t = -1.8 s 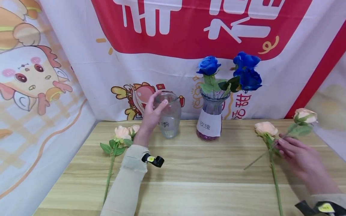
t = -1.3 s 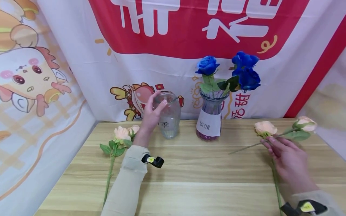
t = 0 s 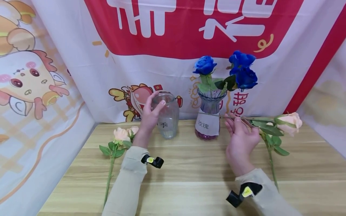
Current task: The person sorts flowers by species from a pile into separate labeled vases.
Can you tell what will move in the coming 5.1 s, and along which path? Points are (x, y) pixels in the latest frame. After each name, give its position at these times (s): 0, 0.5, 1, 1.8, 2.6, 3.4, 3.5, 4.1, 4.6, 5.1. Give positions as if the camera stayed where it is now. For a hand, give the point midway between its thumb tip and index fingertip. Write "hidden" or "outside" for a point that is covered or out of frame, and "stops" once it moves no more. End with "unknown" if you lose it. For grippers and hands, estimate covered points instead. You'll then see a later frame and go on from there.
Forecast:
peach rose with dark leaves: (262, 123) (250, 116) (244, 113) (230, 102) (213, 92) (198, 86) (196, 84) (185, 76) (170, 86) (169, 86)
right hand: (237, 116) (230, 108) (223, 105) (210, 96) (193, 92) (179, 90) (177, 90) (173, 89) (171, 93) (178, 101)

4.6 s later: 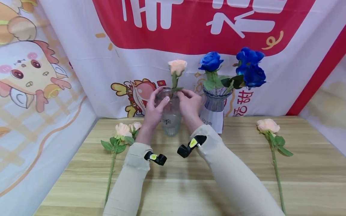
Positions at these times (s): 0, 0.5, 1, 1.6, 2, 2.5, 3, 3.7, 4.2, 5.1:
right hand: (176, 90) (183, 98) (197, 117) (218, 123) (232, 124) (253, 129) (274, 133) (273, 143) (269, 145) (266, 147)

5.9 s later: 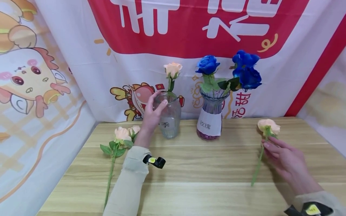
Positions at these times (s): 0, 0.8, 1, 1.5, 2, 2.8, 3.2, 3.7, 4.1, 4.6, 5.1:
large peach rose: (263, 146) (270, 135) (276, 130) (283, 125) (276, 117) (269, 115) (254, 111) (231, 101) (225, 98) (213, 85) (202, 80)
right hand: (263, 140) (265, 131) (268, 129) (268, 124) (255, 116) (243, 109) (227, 102) (205, 97) (200, 95) (191, 88) (181, 87)

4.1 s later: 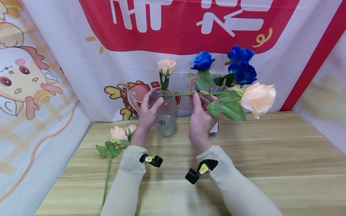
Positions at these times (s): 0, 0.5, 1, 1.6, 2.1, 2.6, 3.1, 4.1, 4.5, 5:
large peach rose: (221, 94) (208, 82) (197, 76) (176, 82) stops
left hand: (156, 93) (156, 93) (156, 93) (157, 93) (157, 93) (157, 93) (157, 93) (131, 87) (117, 107) (106, 142)
right hand: (195, 92) (186, 85) (176, 84) (170, 93) (173, 105) (172, 115) stops

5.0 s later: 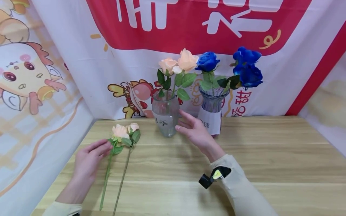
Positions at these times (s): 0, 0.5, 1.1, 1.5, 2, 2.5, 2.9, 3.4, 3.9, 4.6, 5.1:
peach rose with light green stem: (111, 155) (111, 155) (114, 157) (114, 156) (113, 145) (118, 132) (111, 121) (107, 111) (107, 100) (116, 90) (120, 85)
left hand: (107, 141) (108, 154) (110, 160) (112, 158) (113, 145) (118, 131) (119, 120) (118, 108) (120, 96) (130, 89) (133, 86)

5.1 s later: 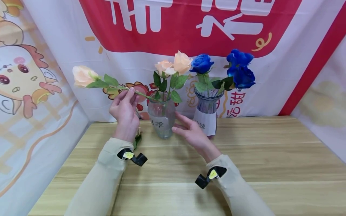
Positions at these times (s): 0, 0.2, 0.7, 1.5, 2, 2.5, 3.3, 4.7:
peach rose with light green stem: (115, 87) (116, 85) (122, 82) (157, 92) (154, 93) stops
small peach rosebud: (136, 143) (136, 143) (136, 143) (136, 143) (136, 143) (136, 143) (136, 143) (123, 142)
left hand: (128, 88) (128, 86) (134, 86) (147, 92) (134, 106) (122, 131) (120, 150) (125, 140)

